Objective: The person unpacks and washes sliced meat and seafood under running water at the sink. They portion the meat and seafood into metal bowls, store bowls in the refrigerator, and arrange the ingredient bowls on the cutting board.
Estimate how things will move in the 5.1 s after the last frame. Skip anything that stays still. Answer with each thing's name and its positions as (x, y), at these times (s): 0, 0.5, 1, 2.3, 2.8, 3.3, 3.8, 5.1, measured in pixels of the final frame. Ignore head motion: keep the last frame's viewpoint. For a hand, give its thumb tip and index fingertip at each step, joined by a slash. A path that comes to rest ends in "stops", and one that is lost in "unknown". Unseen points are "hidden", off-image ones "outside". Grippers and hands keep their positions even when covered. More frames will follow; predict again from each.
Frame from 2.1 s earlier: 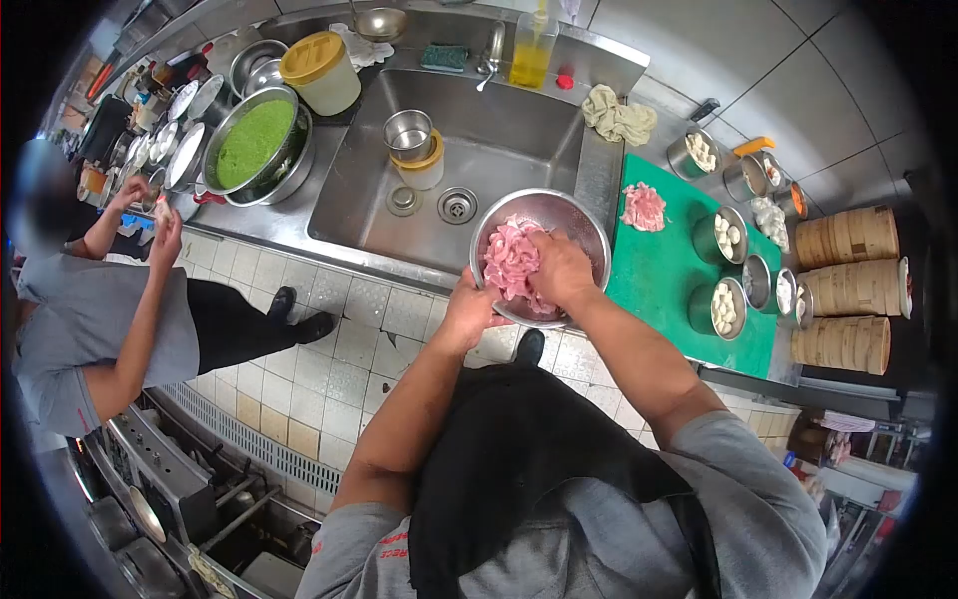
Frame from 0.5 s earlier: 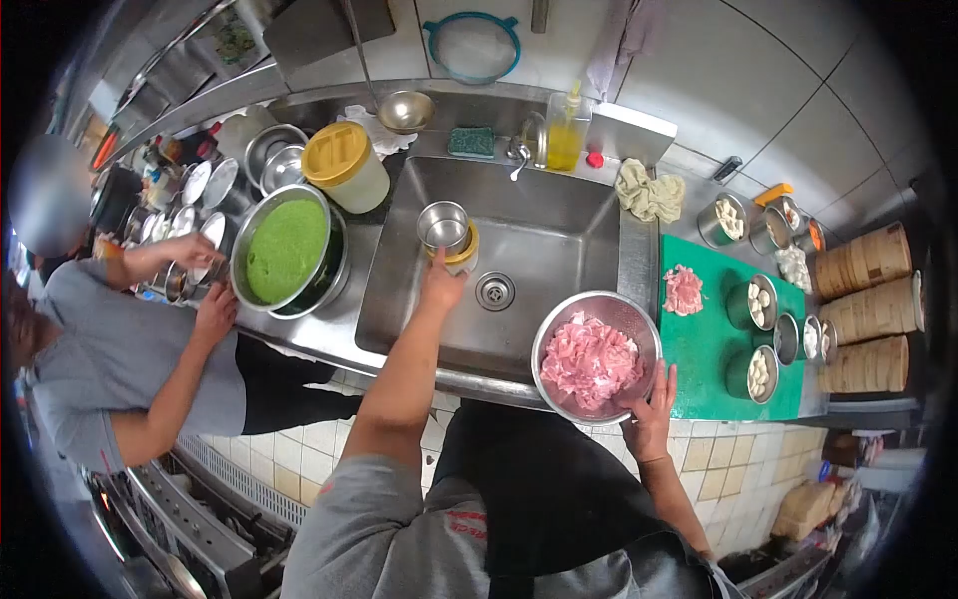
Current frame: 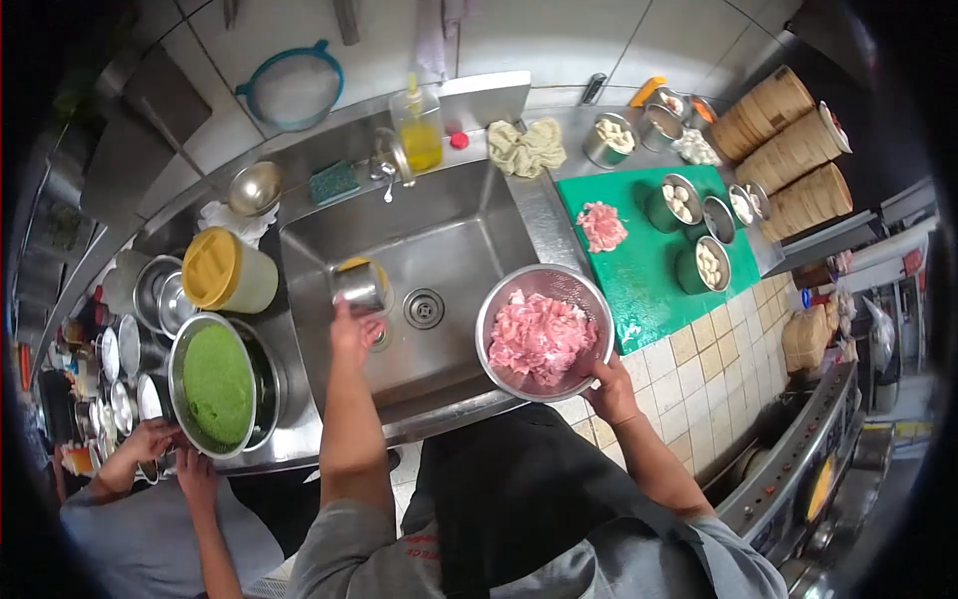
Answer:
steel colander bowl: (545, 332) (560, 308) (661, 320) (666, 325) (667, 327) (648, 302) stops
deep steel cup: (359, 288) (363, 329) (548, 284) (631, 245) (636, 234) (641, 210) stops
large batch of sliced meat: (539, 337) (558, 317) (660, 326) (663, 330) (666, 329) (672, 307) (635, 310) (655, 311)
left hand: (348, 295)/(361, 305) (333, 349)/(366, 331) (530, 307)/(521, 309) (582, 313)/(565, 265) (634, 273)/(621, 257) (598, 248)/(575, 204) (470, 378)/(437, 351) (463, 378)/(448, 360)
right hand: (576, 388)/(584, 374) (602, 365)/(611, 350) (682, 375)/(693, 363) (678, 384)/(690, 371) (689, 378)/(699, 363) (716, 336)/(711, 309) (654, 300)/(646, 276) (669, 233)/(666, 224)

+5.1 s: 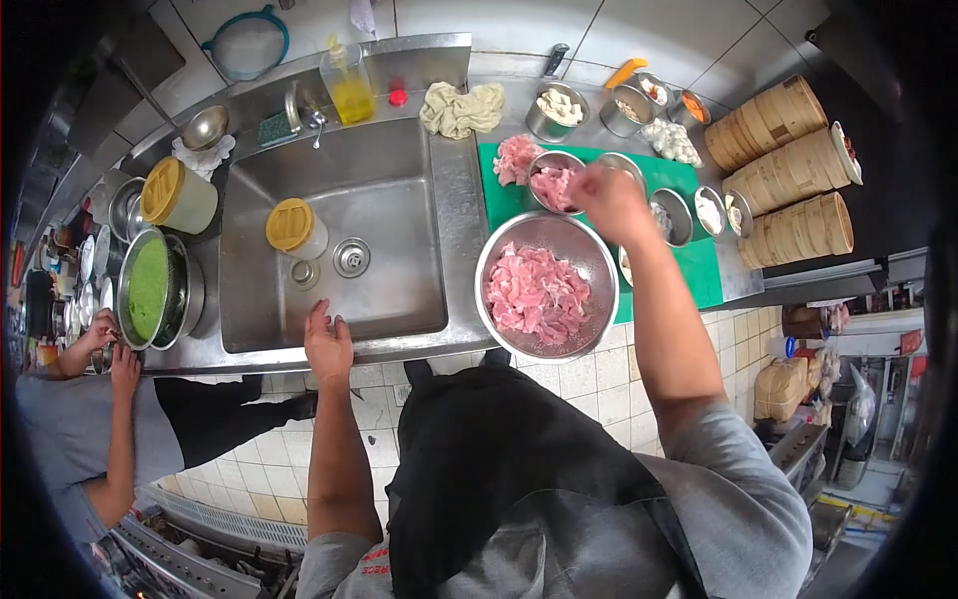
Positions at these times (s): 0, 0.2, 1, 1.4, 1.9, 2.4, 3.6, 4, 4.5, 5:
large batch of sliced meat: (537, 294) (522, 286) (524, 289) (536, 293) (533, 293) (533, 293) (533, 293) (555, 174) stops
left hand: (338, 322)/(326, 301) (336, 320)/(327, 301) (337, 319)/(330, 302) (337, 319)/(330, 302) (336, 321)/(329, 305) (336, 320)/(331, 304) (336, 319)/(330, 305) (337, 319)/(331, 305) (336, 320)/(331, 304) (359, 307)/(351, 291)
right hand: (569, 206)/(573, 197) (513, 300)/(521, 258) (539, 297)/(533, 264) (572, 269)/(569, 242) (615, 133)/(613, 103) (532, 271)/(530, 240) (581, 234)/(572, 209) (564, 196)/(551, 180) (531, 192)/(537, 164) (525, 270)/(530, 257)

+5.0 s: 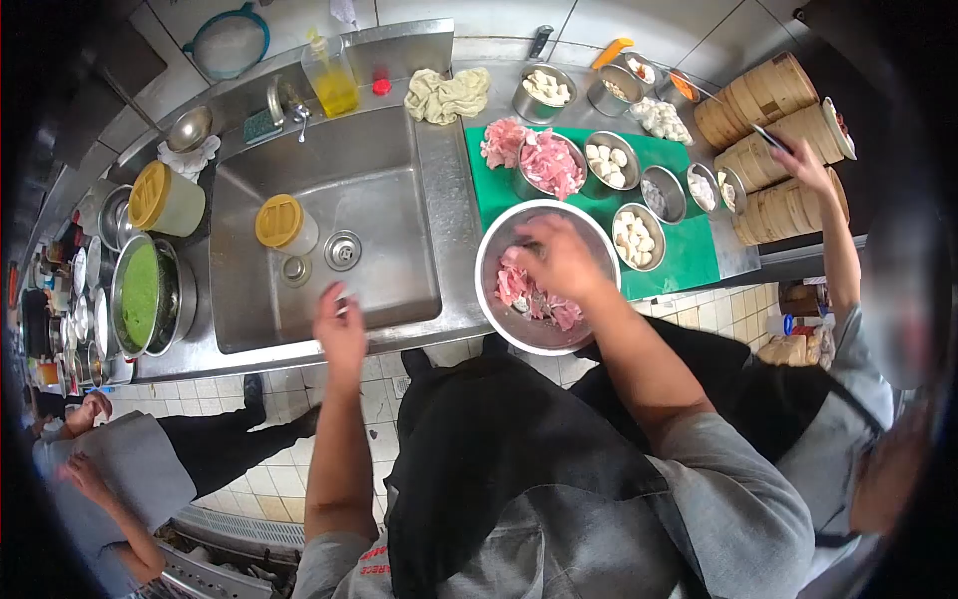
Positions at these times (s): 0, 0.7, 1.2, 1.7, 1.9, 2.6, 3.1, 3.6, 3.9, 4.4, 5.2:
steel colander bowl: (548, 276) (530, 272) (480, 263) (363, 243) (360, 248) (375, 275) (362, 277) stops
small pile of fatty meat slices: (503, 142) (503, 142) (503, 142) (503, 142) (503, 142) (503, 142) (503, 142) (511, 141) (504, 131) (415, 185) (328, 281)
left hand: (351, 299)/(342, 283) (467, 287)/(472, 266) (421, 284)/(427, 261) (333, 282)/(326, 259) (333, 281)/(324, 262) (351, 286)/(345, 278) (374, 232)/(355, 207) (516, 159)/(531, 133) (505, 135)/(510, 112) (423, 183)/(416, 161) (325, 270)/(325, 259)
right hand: (518, 252)/(522, 238) (532, 315)/(525, 294) (465, 347)/(474, 328) (539, 136)/(542, 137) (530, 154)/(535, 143) (509, 240)/(497, 231) (558, 180)/(552, 164) (575, 160)/(571, 154) (552, 163)/(557, 137) (559, 156)/(566, 129) (478, 151)/(484, 152)

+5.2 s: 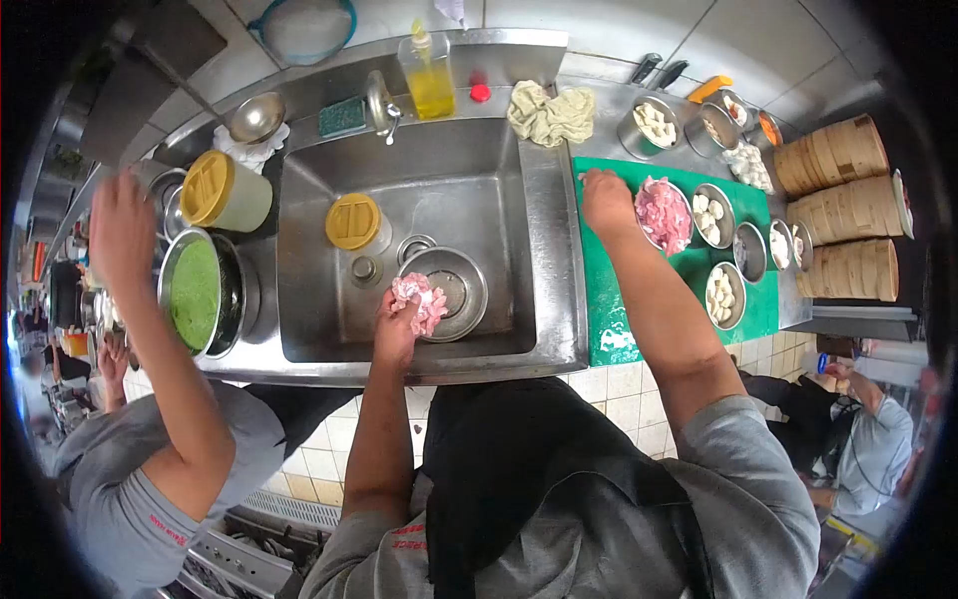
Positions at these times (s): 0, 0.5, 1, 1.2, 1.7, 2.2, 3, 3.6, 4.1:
small pile of fatty meat slices: (419, 302) (502, 259) (497, 281) (446, 294) (447, 294) (610, 246) (677, 205) (684, 217) (669, 217)
left hand: (418, 293)/(417, 280) (508, 262)/(504, 235) (499, 274)/(498, 256) (444, 290)/(442, 272) (443, 285)/(450, 270) (609, 243)/(607, 219) (673, 202)/(659, 165) (688, 247)/(691, 182) (664, 246)/(683, 189)
right hand: (586, 185)/(591, 185) (684, 205)/(687, 191) (580, 241)/(573, 224) (563, 217)/(563, 218) (516, 247)/(510, 240) (616, 262)/(616, 227) (693, 235)/(701, 206) (697, 205)/(700, 179) (675, 228)/(684, 196)

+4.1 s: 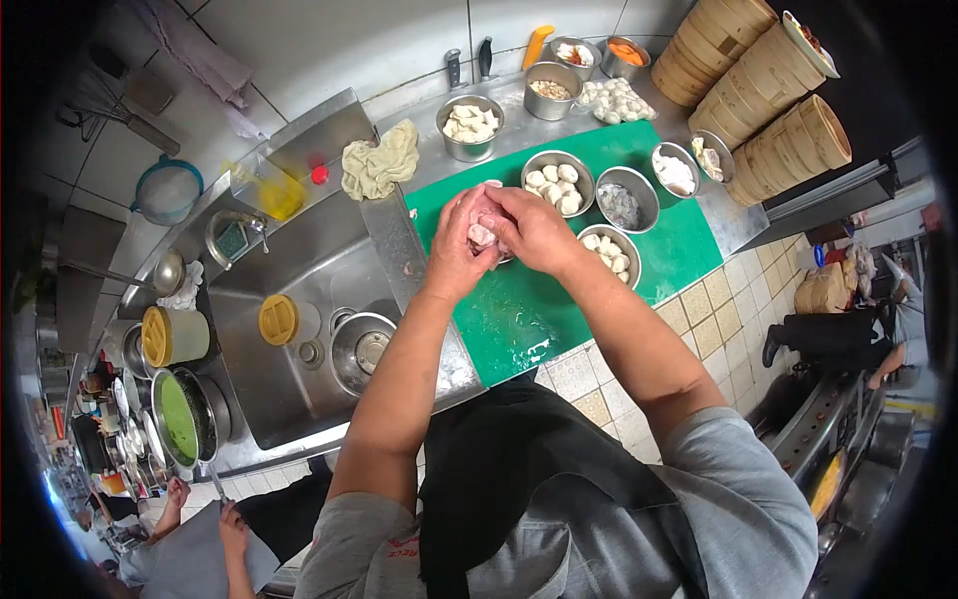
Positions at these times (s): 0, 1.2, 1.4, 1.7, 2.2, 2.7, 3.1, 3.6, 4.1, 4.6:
small pile of fatty meat slices: (484, 219) (468, 214) (444, 228) (358, 330) (307, 358) (368, 348) (395, 344) (364, 371) (366, 349) (341, 331)
shallow steel bowl: hidden hidden hidden hidden (149, 359) (149, 359) (149, 359) (163, 349) (124, 380) (348, 331)
left hand: (497, 248)/(480, 185) (455, 221)/(445, 198) (434, 242)/(418, 221) (344, 332)/(336, 312) (303, 368)/(293, 345) (296, 380)/(282, 356) (133, 368)/(131, 370) (163, 373)/(160, 376) (123, 398)/(124, 405) (322, 348)/(317, 345)
right hand: (491, 227)/(490, 189) (470, 227)/(466, 203) (455, 239)/(449, 210) (394, 309)/(381, 282) (371, 341)/(367, 316) (370, 358)/(363, 349) (380, 354)/(384, 347) (358, 384)/(356, 369) (358, 363)/(367, 345) (368, 333)/(370, 299)

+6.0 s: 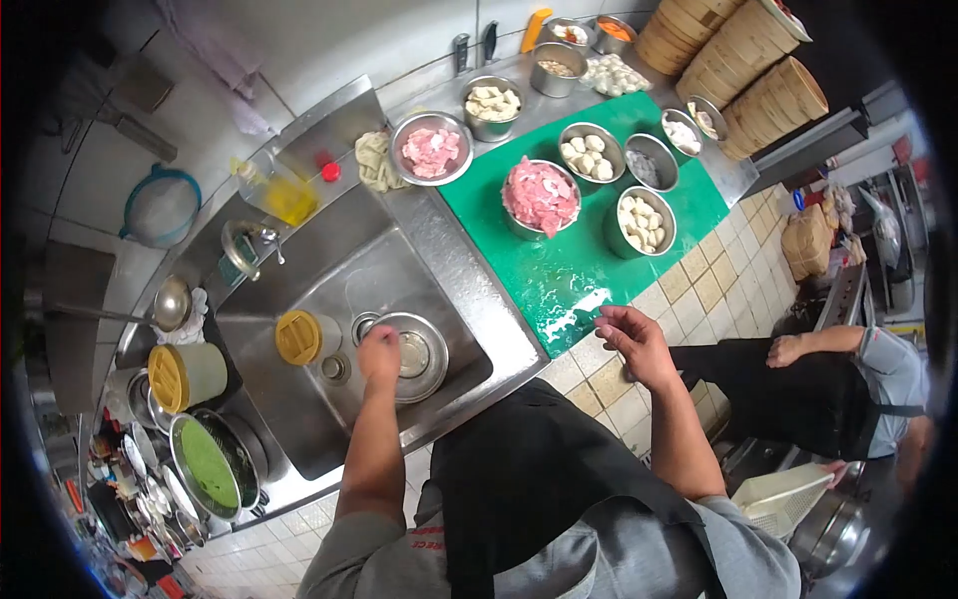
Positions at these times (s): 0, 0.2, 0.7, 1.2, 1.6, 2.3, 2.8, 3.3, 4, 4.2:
deep steel cup: (540, 199) (540, 199) (546, 195) (552, 199) (542, 197) (531, 199) (526, 202) (505, 247) (730, 179) (754, 179)
large batch of sliced meat: (540, 195) (540, 195) (551, 193) (559, 197) (547, 193) (537, 196) (533, 198) (517, 244) (740, 175) (761, 175)
refrigerator door: hidden hidden hidden hidden hidden (809, 158) (809, 158) (809, 158) (838, 159) (854, 177)
left hand: (394, 329)/(389, 325) (423, 309)/(396, 288) (571, 231)/(551, 149) (585, 229)/(552, 154) (564, 219)/(550, 173) (579, 244)/(557, 225) (564, 227)/(553, 227) (550, 277)/(539, 281) (755, 211)/(755, 199) (771, 201)/(768, 187)
right hand: (604, 329)/(601, 312) (610, 329)/(608, 314) (662, 308)/(657, 293) (679, 288)/(672, 274) (666, 294)/(659, 282) (706, 221)/(698, 212) (786, 207)/(782, 199) (861, 162)/(862, 155) (875, 154)/(873, 157) (896, 203)/(888, 194)

